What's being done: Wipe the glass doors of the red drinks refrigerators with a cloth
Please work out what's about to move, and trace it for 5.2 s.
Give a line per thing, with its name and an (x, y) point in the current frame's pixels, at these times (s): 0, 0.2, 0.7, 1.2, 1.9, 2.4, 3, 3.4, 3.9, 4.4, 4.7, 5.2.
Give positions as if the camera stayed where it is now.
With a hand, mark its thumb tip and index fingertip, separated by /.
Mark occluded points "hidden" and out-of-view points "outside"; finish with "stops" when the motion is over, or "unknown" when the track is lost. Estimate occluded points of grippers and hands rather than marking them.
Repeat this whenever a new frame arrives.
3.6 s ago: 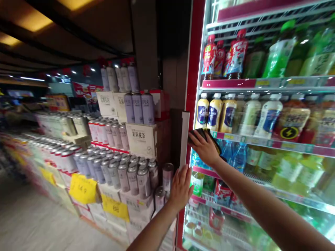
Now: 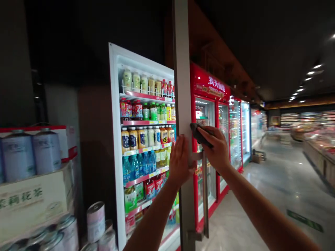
dark cleaning cloth: (199, 133) (202, 125) (215, 99) (210, 43) (221, 134) (225, 169) (231, 224) (245, 195) (256, 155) (260, 134) (261, 117) (239, 91)
red-framed glass refrigerator door: (185, 146) (193, 147) (201, 150) (199, 150) (203, 141) (207, 147) (211, 147) (211, 149) (218, 153) (217, 146) (214, 136) (216, 132)
left hand: (194, 160)/(186, 140) (204, 160)/(200, 138) (215, 158)/(215, 137) (215, 158)/(214, 138) (229, 169)/(216, 146) (224, 190)/(216, 165) (219, 209)/(223, 191) (232, 203)/(237, 186) (239, 171)/(245, 159) (238, 139)/(238, 129) (233, 128)/(230, 119) (231, 122)/(227, 113)
right hand: (203, 140)/(196, 129) (201, 134)/(197, 122) (214, 108)/(207, 99) (213, 51)/(206, 41) (225, 145)/(214, 136) (228, 183)/(218, 172) (234, 241)/(222, 222) (244, 201)/(235, 194) (254, 161)/(249, 151) (259, 140)/(253, 132) (259, 123)/(257, 117) (239, 94)/(239, 91)

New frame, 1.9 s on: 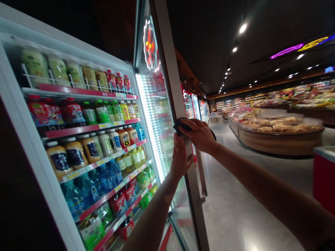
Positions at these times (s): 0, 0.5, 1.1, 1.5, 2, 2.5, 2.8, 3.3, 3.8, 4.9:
dark cleaning cloth: (183, 126) (191, 155) (203, 197) (207, 169) (209, 137) (208, 120) (207, 108) (190, 87) (188, 76) (187, 91)
red-framed glass refrigerator door: (169, 136) (174, 143) (177, 143) (175, 143) (180, 141) (175, 133) (169, 126) (167, 123) (167, 122) (166, 127)
left hand: (194, 154)/(181, 137) (193, 173)/(184, 154) (193, 190)/(193, 174) (200, 180)/(201, 165) (200, 152)/(202, 142) (195, 128)/(194, 120) (190, 119)/(187, 112) (188, 114)/(183, 107) (187, 112)/(181, 106) (174, 113)/(170, 108)
right hand: (188, 134)/(177, 129) (195, 166)/(186, 160) (206, 208)/(196, 199) (208, 175)/(201, 172) (208, 141)/(204, 135) (208, 125)/(204, 120) (206, 112)/(204, 108) (190, 89)/(189, 87) (188, 83)/(188, 77) (188, 95)/(185, 91)

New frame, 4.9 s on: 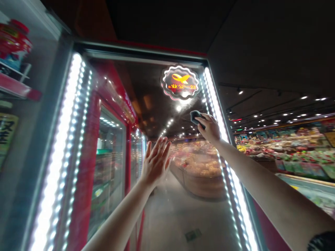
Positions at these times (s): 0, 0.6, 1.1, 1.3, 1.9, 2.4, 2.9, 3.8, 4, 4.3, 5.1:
dark cleaning cloth: (196, 117) (195, 101) (193, 107) (171, 125) (182, 112) (174, 111) (163, 115) (140, 121) (123, 122) (144, 118) (85, 134)
red-framed glass refrigerator door: (147, 202) (145, 196) (145, 198) (146, 201) (154, 206) (150, 206) (144, 215) (145, 212) (147, 212) (144, 210) (138, 210)
left hand: (169, 157)/(172, 142) (166, 158)/(168, 144) (166, 158)/(168, 144) (166, 159)/(167, 145) (152, 164)/(156, 149) (128, 171)/(130, 156) (129, 173)/(129, 157) (133, 175)/(132, 158) (134, 174)/(134, 157) (111, 186)/(111, 168) (112, 189)/(109, 170)
right hand: (197, 124)/(192, 118) (194, 109)/(191, 101) (192, 114)/(189, 107) (177, 132)/(169, 127) (183, 119)/(178, 112) (175, 119)/(170, 112) (163, 122)/(159, 115) (141, 127)/(136, 124) (127, 130)/(119, 124) (146, 124)/(142, 118) (88, 143)/(77, 141)

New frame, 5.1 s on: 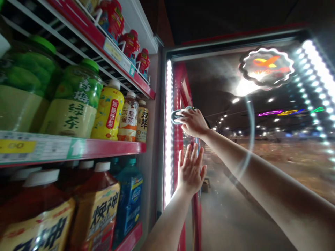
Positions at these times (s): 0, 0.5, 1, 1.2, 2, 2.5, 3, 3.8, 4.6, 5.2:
dark cleaning cloth: (180, 116) (176, 118) (168, 104) (167, 108) (183, 111) (182, 125) (196, 129) (230, 119) (270, 124) (308, 118)
red-framed glass refrigerator door: (243, 195) (239, 193) (234, 189) (236, 192) (247, 198) (249, 204) (251, 204) (255, 201) (234, 190) (235, 183)
left hand: (205, 166)/(203, 148) (204, 168)/(202, 150) (205, 168)/(202, 151) (205, 168)/(203, 151) (205, 167)/(203, 149) (203, 166)/(202, 148) (203, 165)/(203, 147) (224, 163)/(225, 144) (263, 174)/(258, 144) (259, 170)/(260, 143)
right hand: (182, 123)/(175, 122) (177, 126)/(168, 120) (171, 111)/(159, 105) (171, 116)/(158, 112) (185, 121)/(176, 117) (188, 133)/(177, 132) (204, 139)/(193, 137) (232, 128)/(223, 120) (274, 135)/(264, 123) (304, 129)/(294, 116)

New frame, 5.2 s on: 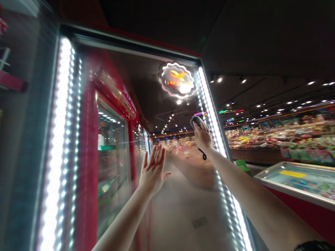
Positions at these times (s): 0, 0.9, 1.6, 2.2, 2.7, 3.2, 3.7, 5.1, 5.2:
dark cleaning cloth: (197, 124) (187, 119) (207, 131) (219, 128) (215, 112) (212, 125) (208, 132) (185, 150) (187, 157)
red-framed glass refrigerator door: (144, 192) (154, 188) (155, 182) (154, 180) (155, 175) (154, 179) (158, 180) hidden hidden
left hand: (169, 169)/(165, 148) (170, 170)/(167, 148) (193, 175)/(192, 153) (208, 175)/(209, 153) (209, 175)/(210, 154) (207, 175)/(209, 155) (200, 182)/(202, 159) unknown
right hand: (196, 132)/(192, 123) (188, 128)/(182, 120) (208, 136)/(203, 128) (220, 135)/(214, 130) (217, 119)/(211, 114) (214, 133)/(208, 125) (209, 141)/(204, 133) (186, 159)/(179, 153) (187, 166)/(179, 160)

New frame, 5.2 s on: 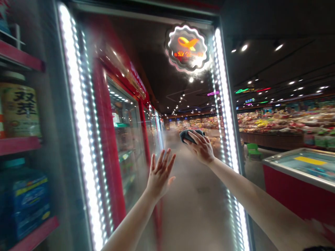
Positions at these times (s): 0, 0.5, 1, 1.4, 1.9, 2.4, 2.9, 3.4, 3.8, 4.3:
dark cleaning cloth: (191, 136) (187, 137) (176, 141) (157, 143) (143, 143) (139, 147) (126, 158) (115, 166) (103, 177) (103, 181)
red-framed glass refrigerator door: hidden (168, 173) (169, 171) (170, 167) (169, 168) (169, 167) (170, 160) (170, 157) stops
right hand: (190, 144)/(183, 139) (186, 145)/(179, 140) (176, 149)/(169, 145) (159, 153)/(149, 148) (147, 151)/(134, 149) (141, 155)/(128, 151) (128, 165)/(112, 166) (117, 175)/(100, 182) (101, 189)/(81, 200) (106, 191)/(90, 203)

